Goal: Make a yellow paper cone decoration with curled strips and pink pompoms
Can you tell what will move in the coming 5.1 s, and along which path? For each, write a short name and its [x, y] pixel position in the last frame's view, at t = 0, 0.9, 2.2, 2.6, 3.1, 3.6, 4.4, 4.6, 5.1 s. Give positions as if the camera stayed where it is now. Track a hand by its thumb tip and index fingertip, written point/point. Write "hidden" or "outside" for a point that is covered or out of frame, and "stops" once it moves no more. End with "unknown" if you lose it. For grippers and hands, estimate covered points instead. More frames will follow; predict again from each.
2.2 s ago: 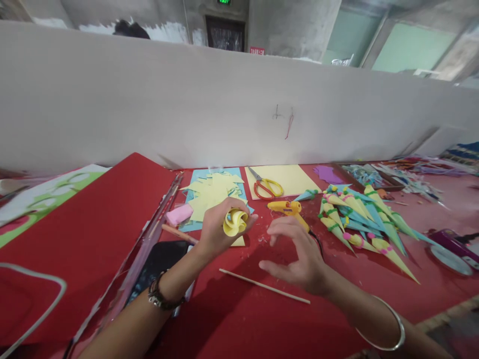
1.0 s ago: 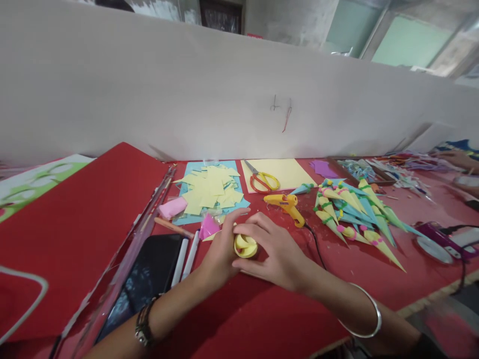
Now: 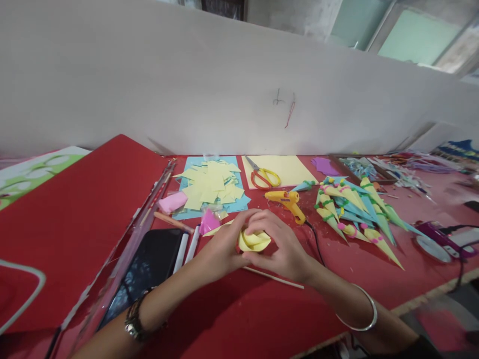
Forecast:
curled yellow paper swirl: [254, 240] [260, 231] stops
left hand: [258, 255]/[263, 214] [253, 226]/[260, 228] [257, 233]/[258, 219] [256, 230]/[256, 223] [255, 229]/[255, 220] [256, 229]/[257, 221] [254, 226]/[258, 220] [254, 226]/[258, 221] [254, 226]/[253, 225]
right hand: [244, 257]/[246, 240] [253, 242]/[251, 225] [254, 238]/[253, 226] [254, 241]/[251, 223] [257, 237]/[251, 225] [257, 237]/[251, 224] [257, 236]/[252, 222] [257, 236]/[252, 223] [256, 237]/[253, 227]

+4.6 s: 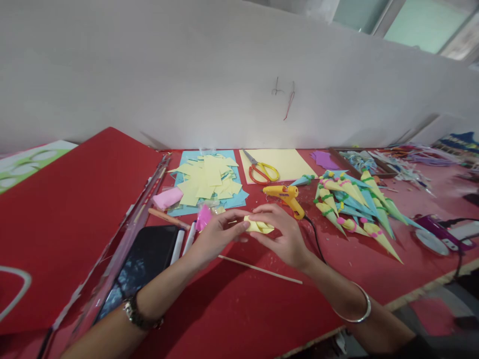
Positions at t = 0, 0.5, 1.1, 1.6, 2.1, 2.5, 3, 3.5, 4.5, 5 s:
curled yellow paper swirl: [259, 225] [259, 226] [260, 224] [266, 218] [267, 222] [267, 223] [264, 226] [263, 228] [261, 231] [261, 234]
yellow paper cone: hidden hidden [227, 223] [235, 218] [241, 226] [241, 226] [240, 227] stops
left hand: [251, 223]/[255, 217] [250, 223]/[250, 222] [230, 234]/[234, 215] [235, 227]/[234, 219] [244, 236]/[243, 221] [245, 237]/[244, 222] [244, 236]/[245, 222] [241, 235]/[243, 222] [240, 237]/[239, 225] [239, 239]/[242, 228]
right hand: [254, 233]/[248, 220] [253, 234]/[249, 223] [255, 232]/[252, 223] [261, 225]/[261, 216] [260, 230]/[262, 220] [260, 230]/[260, 222] [257, 236]/[255, 224] [256, 238]/[252, 227] [254, 242]/[250, 225] [254, 243]/[249, 228]

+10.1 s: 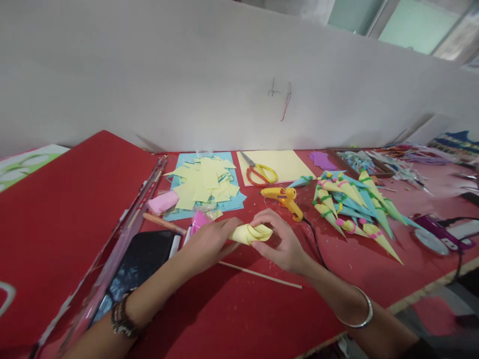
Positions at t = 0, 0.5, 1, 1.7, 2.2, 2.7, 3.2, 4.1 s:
curled yellow paper swirl: [260, 232] [259, 234] [244, 248] [247, 234] [238, 229] [239, 228] [238, 232] [236, 231]
yellow paper cone: [239, 234] [240, 235] [236, 241] [258, 234] [248, 240] [246, 240] [246, 242] [251, 234]
left hand: [238, 240]/[241, 234] [238, 241]/[241, 235] [245, 244]/[244, 241] [241, 248]/[246, 216] [241, 241]/[246, 223] [238, 238]/[248, 221] [240, 245]/[245, 226] [229, 230]/[235, 231]
right hand: [255, 243]/[252, 229] [252, 244]/[252, 229] [244, 263]/[238, 235] [242, 247]/[245, 228] [239, 250]/[235, 238] [239, 252]/[238, 250] [238, 256]/[234, 246] [249, 245]/[242, 223]

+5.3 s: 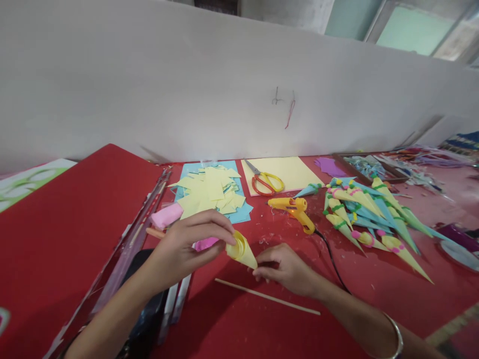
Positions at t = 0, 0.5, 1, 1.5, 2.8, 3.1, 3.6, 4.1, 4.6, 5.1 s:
curled yellow paper swirl: [236, 243] [236, 242] [234, 245] [229, 237] [241, 234] [253, 232] [252, 226] [253, 225] [260, 231] [263, 235]
yellow paper cone: [246, 256] [248, 254] [246, 254] [244, 244] [250, 249] [252, 249] [243, 242] [245, 241] [248, 243] [249, 245]
left hand: [224, 239]/[238, 249] [231, 240]/[239, 233] [229, 239]/[237, 241] [222, 243]/[239, 236] [260, 259]/[251, 217] [261, 253]/[264, 248] [256, 245]/[255, 236] [256, 248]/[255, 236] [252, 250]/[256, 238] [248, 253]/[255, 243]
right hand: [251, 274]/[253, 283] [251, 269]/[253, 280] [252, 266]/[257, 280] [257, 257]/[260, 267] [255, 268]/[243, 272] [250, 270]/[243, 270] [266, 257]/[256, 239] [266, 257]/[253, 238] [267, 248]/[260, 247] [262, 247]/[260, 248]

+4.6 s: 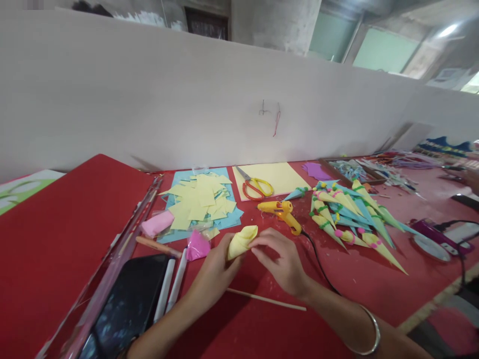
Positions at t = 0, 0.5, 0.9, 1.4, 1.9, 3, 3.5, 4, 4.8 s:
left hand: [242, 253]/[246, 242] [238, 257]/[245, 246] [249, 257]/[252, 246] [250, 256]/[253, 235] [246, 255]/[250, 243] stops

